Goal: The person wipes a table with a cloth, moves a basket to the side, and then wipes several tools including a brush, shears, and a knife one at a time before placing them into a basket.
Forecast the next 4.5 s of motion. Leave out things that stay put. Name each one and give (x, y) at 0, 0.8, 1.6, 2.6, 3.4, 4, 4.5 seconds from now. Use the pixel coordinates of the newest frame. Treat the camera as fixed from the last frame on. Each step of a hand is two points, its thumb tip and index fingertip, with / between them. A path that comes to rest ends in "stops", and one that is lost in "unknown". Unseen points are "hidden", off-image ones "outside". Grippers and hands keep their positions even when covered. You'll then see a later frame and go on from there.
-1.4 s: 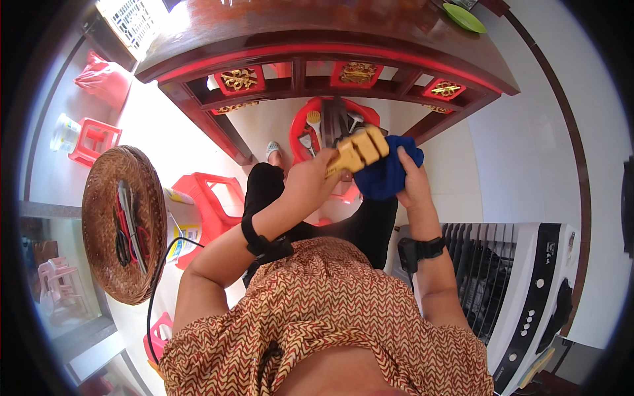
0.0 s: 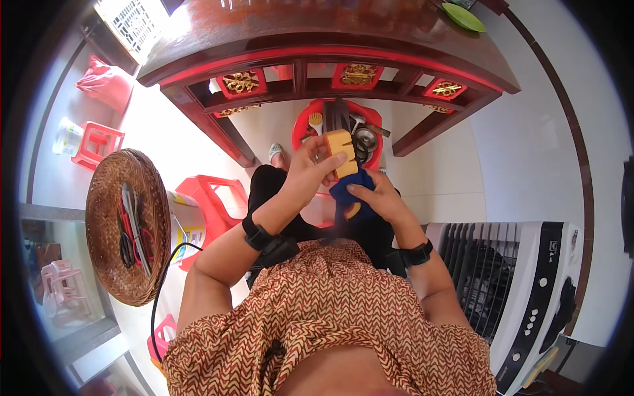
yellow knife sharpener: (344, 163) (323, 138) (162, 168) (121, 221) stops
blue cloth: (353, 192) (344, 200) (334, 198) (335, 205) (365, 206) (357, 207) (352, 156)
large kitchen knife with brown handle: hidden hidden (328, 144) (328, 144) (327, 138) (299, 136) (330, 166)
left hand: (342, 156)/(335, 142) (311, 126)/(310, 117) (198, 196)/(188, 169) (216, 150)/(216, 121) (328, 165)/(324, 165) (290, 165)/(286, 164) (306, 194)/(308, 193)
right hand: (350, 189)/(344, 177) (344, 196)/(339, 187) (336, 197)/(335, 189) (335, 207)/(334, 191) (364, 210)/(367, 203) (357, 210)/(357, 200) (346, 173)/(351, 142)

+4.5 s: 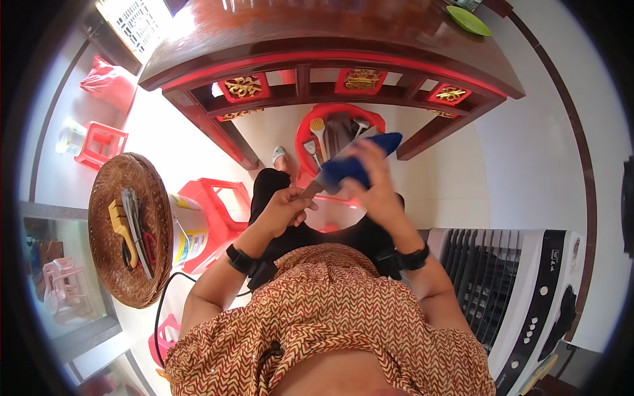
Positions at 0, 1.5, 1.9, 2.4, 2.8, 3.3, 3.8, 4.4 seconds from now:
blue cloth: (355, 163) (403, 171) (354, 179) (431, 180) (349, 184) (417, 191) (354, 199) (369, 203)
large kitchen knife with brown handle: (332, 172) (352, 177) (346, 187) (358, 179) (380, 182) (353, 181) (383, 145) (371, 133)
left hand: (308, 200)/(310, 199) (323, 209)/(323, 203) (329, 214)/(329, 206) (308, 206)/(316, 191) (323, 198)/(334, 189) (296, 205)/(304, 189) (339, 203)/(346, 170) (356, 181)/(362, 173)
right hand: (348, 180)/(353, 149) (405, 163)/(407, 145) (360, 190)/(361, 165) (447, 168)/(453, 158) (357, 197)/(351, 178) (418, 189)/(417, 176) (357, 171)/(351, 160) (352, 205)/(352, 180)

